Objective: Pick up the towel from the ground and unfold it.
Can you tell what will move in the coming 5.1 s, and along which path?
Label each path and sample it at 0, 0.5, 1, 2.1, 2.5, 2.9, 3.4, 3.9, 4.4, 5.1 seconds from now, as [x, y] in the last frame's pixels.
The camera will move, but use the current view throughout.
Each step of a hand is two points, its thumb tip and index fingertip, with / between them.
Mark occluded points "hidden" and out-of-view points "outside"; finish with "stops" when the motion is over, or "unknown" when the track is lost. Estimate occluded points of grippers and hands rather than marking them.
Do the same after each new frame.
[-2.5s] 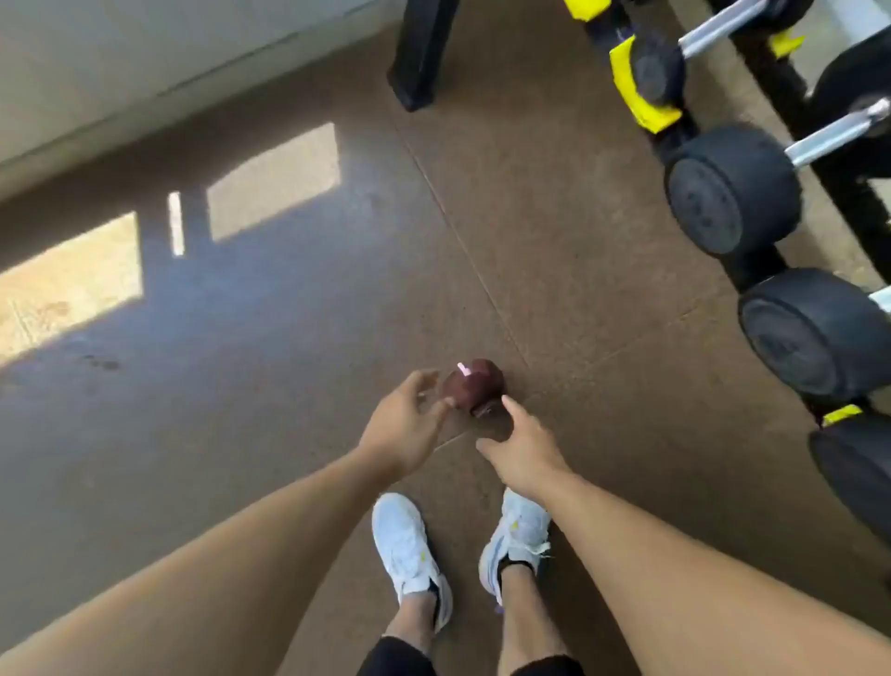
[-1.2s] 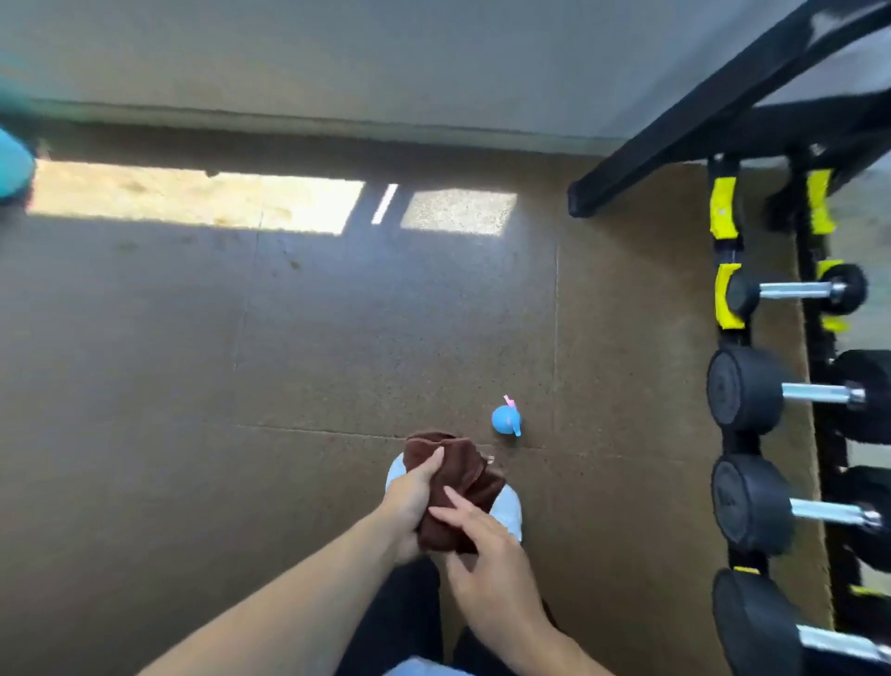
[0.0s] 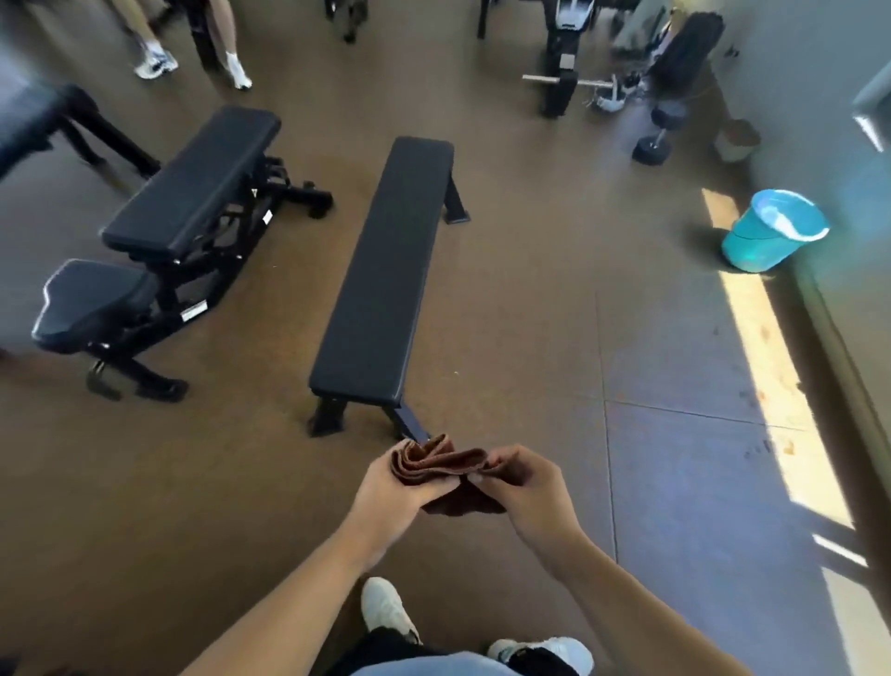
brown towel: [448, 471] [330, 471] [368, 372] [412, 208] [433, 183] [361, 282] [354, 264] [369, 278] [378, 279] [405, 255]
left hand: [456, 480]/[450, 451] [323, 449]/[327, 428] [357, 357]/[367, 353] [349, 361]/[356, 343] [319, 352]/[325, 367] [342, 280]/[351, 280] [355, 274]/[367, 271] [352, 270]/[372, 260] [373, 310]/[369, 302] [347, 318]/[324, 317]
right hand: [474, 481]/[481, 476] [330, 444]/[333, 432] [382, 355]/[393, 349] [414, 90]/[415, 97] [467, 61]/[471, 78] [400, 232]/[400, 229] [365, 262]/[360, 256] [371, 268]/[357, 255] [377, 231]/[362, 227] [453, 193]/[439, 193]

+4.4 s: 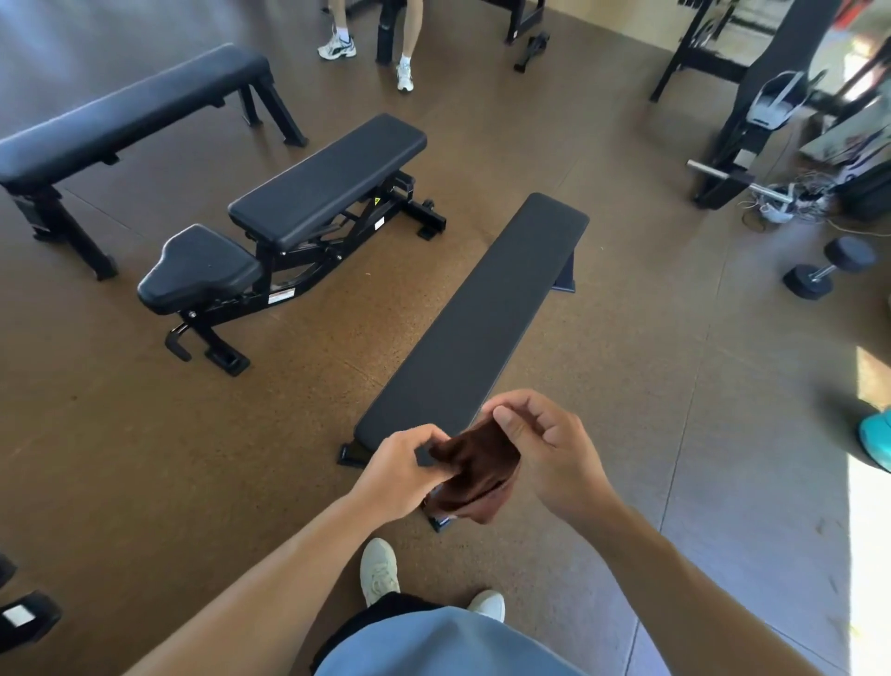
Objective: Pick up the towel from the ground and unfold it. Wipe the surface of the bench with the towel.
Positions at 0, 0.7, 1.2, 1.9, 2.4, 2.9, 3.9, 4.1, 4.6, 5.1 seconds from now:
brown towel: [476, 470] [517, 441] [501, 442] [489, 424] [453, 432] [424, 405] [415, 368] [419, 352] [398, 354] [426, 432]
left hand: [453, 472]/[453, 461] [421, 467]/[396, 460] [411, 444]/[400, 447] [417, 398]/[421, 393] [442, 407]/[459, 394] [404, 389]/[413, 357] [378, 342]/[400, 321] [389, 341]/[407, 325] [405, 387]/[409, 369] [418, 452]/[409, 433]
right hand: [497, 410]/[482, 414] [602, 380]/[586, 380] [603, 380]/[586, 380] [590, 373]/[580, 373] [462, 408]/[454, 402] [460, 401]/[450, 379] [427, 378]/[421, 349] [438, 350]/[440, 345] [442, 363]/[431, 365] [434, 414]/[419, 412]

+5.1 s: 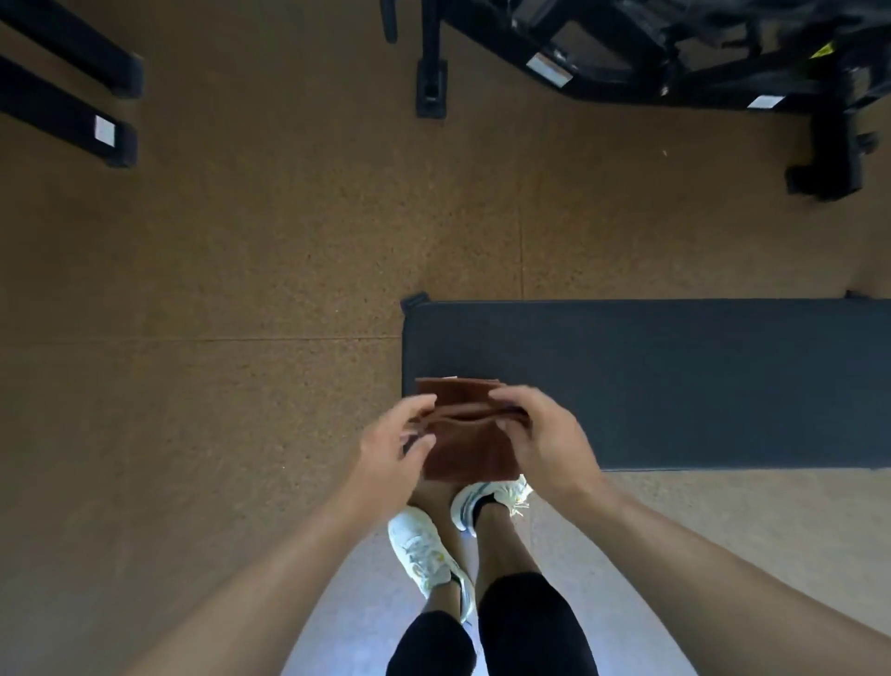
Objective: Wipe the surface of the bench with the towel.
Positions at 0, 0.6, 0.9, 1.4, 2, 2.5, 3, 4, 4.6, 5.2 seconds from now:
brown towel: [465, 429] [448, 347] [436, 413] [424, 335] [488, 341] [511, 353] [533, 423] [491, 311] [407, 385] [592, 433]
left hand: [422, 441]/[442, 406] [390, 429]/[377, 401] [381, 418]/[371, 393] [369, 410]/[364, 387] [452, 428]/[399, 358] [476, 452]/[399, 357] [480, 454]/[404, 352] [485, 450]/[406, 358] [407, 551]/[419, 555] [512, 455]/[474, 386]
right hand: [505, 421]/[492, 394] [414, 355]/[423, 311] [413, 441]/[408, 396] [389, 356]/[397, 315] [464, 355]/[477, 311] [483, 359]/[500, 315] [507, 444]/[514, 392] [471, 316]/[479, 280] [375, 419]/[380, 392] [565, 453]/[582, 408]

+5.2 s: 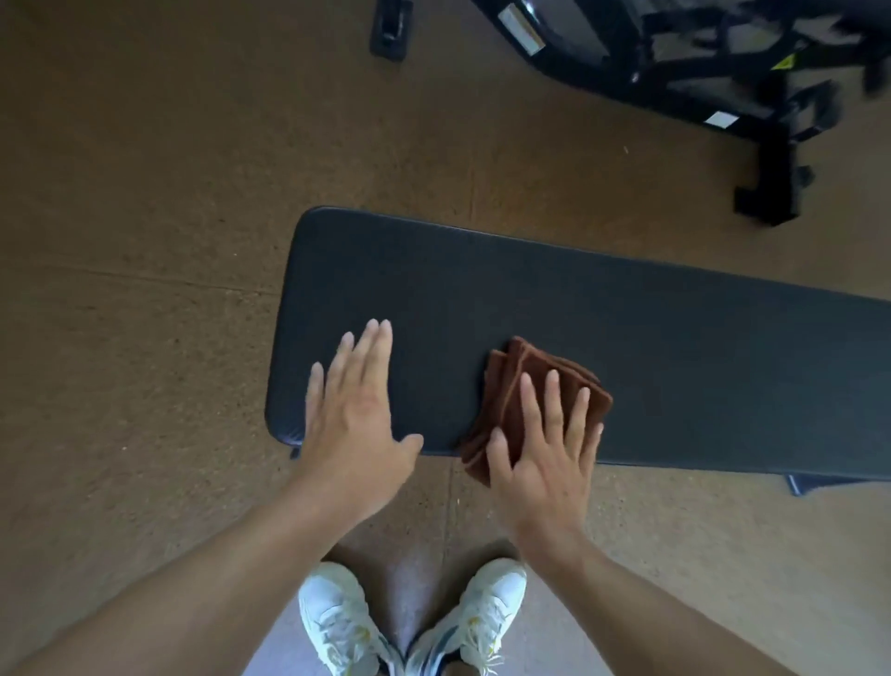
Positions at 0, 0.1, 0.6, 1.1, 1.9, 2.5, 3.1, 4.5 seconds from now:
brown towel: [535, 407] [559, 362] [554, 268] [574, 385] [547, 303] [422, 367] [635, 381] [663, 293]
left hand: [424, 424]/[378, 314] [474, 419]/[415, 289] [525, 434]/[434, 296] [534, 440]/[444, 294] [521, 438]/[438, 296] [371, 571]/[265, 513] [508, 501]/[446, 415] [679, 440]/[593, 322]
right hand: [496, 432]/[524, 376] [531, 356]/[573, 322] [521, 265]/[540, 223] [553, 409]/[548, 349] [516, 328]/[530, 268] [416, 402]/[392, 343] [606, 400]/[622, 348] [648, 316]/[630, 273]

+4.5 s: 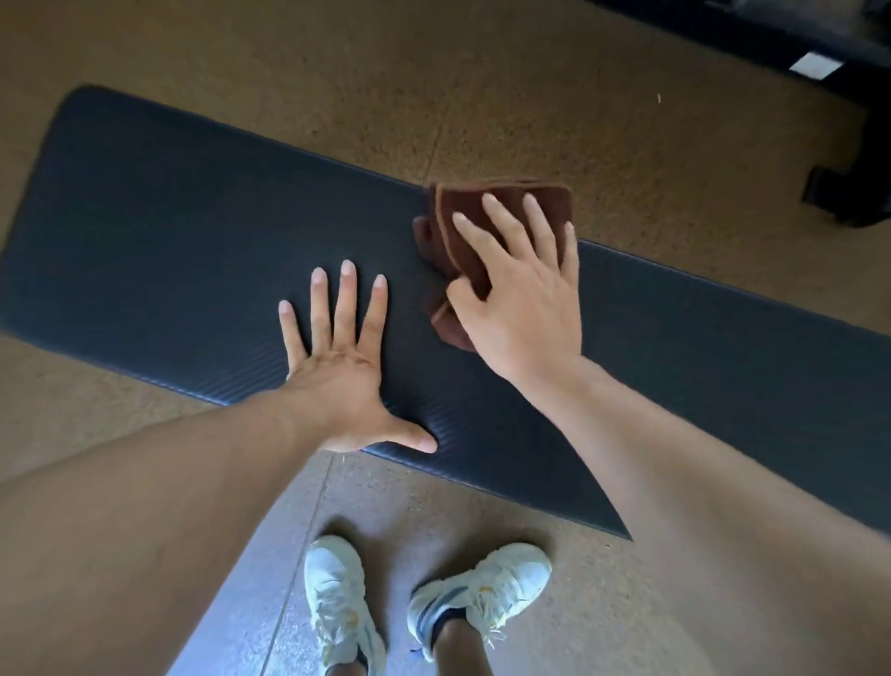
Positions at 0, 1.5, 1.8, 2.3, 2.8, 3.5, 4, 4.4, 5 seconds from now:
brown towel: [494, 256] [218, 294] [408, 395] [654, 303] [630, 431] [717, 414] [603, 367] [759, 379] [719, 512]
left hand: [444, 445]/[375, 274] [204, 602]/[196, 535] [353, 538]/[323, 463] [576, 497]/[440, 331] [594, 510]/[451, 333] [571, 497]/[442, 336] [576, 508]/[450, 332] [586, 518]/[462, 335] [575, 510]/[456, 336]
right hand: [459, 282]/[461, 223] [173, 307]/[191, 243] [383, 425]/[389, 366] [617, 292]/[647, 241] [601, 462]/[590, 388] [677, 441]/[678, 367] [582, 405]/[569, 336] [721, 366]/[758, 313] [698, 531]/[693, 448]

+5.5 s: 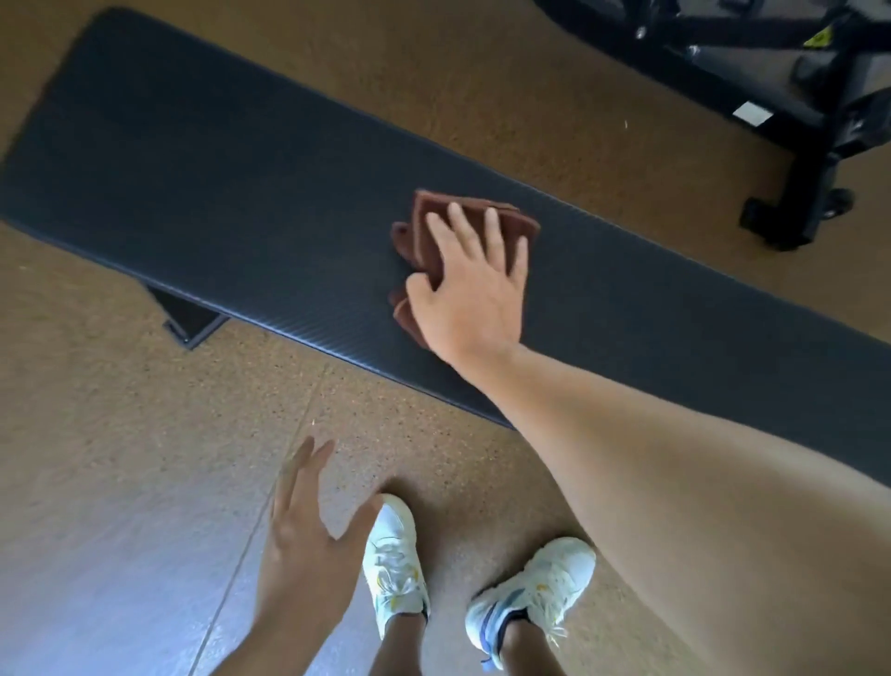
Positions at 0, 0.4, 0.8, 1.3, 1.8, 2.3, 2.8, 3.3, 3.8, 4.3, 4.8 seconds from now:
brown towel: [459, 261] [487, 393] [780, 496] [767, 337] [798, 355] [820, 446] [584, 403] [764, 482] [632, 436] outside outside
left hand: [381, 494]/[336, 433] [454, 502]/[451, 479] [635, 532]/[622, 509] [660, 481]/[674, 357] [670, 480]/[683, 361] [669, 478]/[690, 361] outside/[586, 574] outside/[497, 618] [602, 634]/[599, 548] [777, 513]/[814, 424] [815, 552]/[841, 416]
right hand: [417, 274]/[433, 216] [485, 446]/[462, 384] [744, 502]/[778, 455] [738, 332]/[760, 289] [772, 350]/[788, 301] [814, 472]/[792, 405] [558, 426]/[554, 365] [775, 454]/[794, 429] [624, 471]/[609, 411] [884, 530]/outside outside

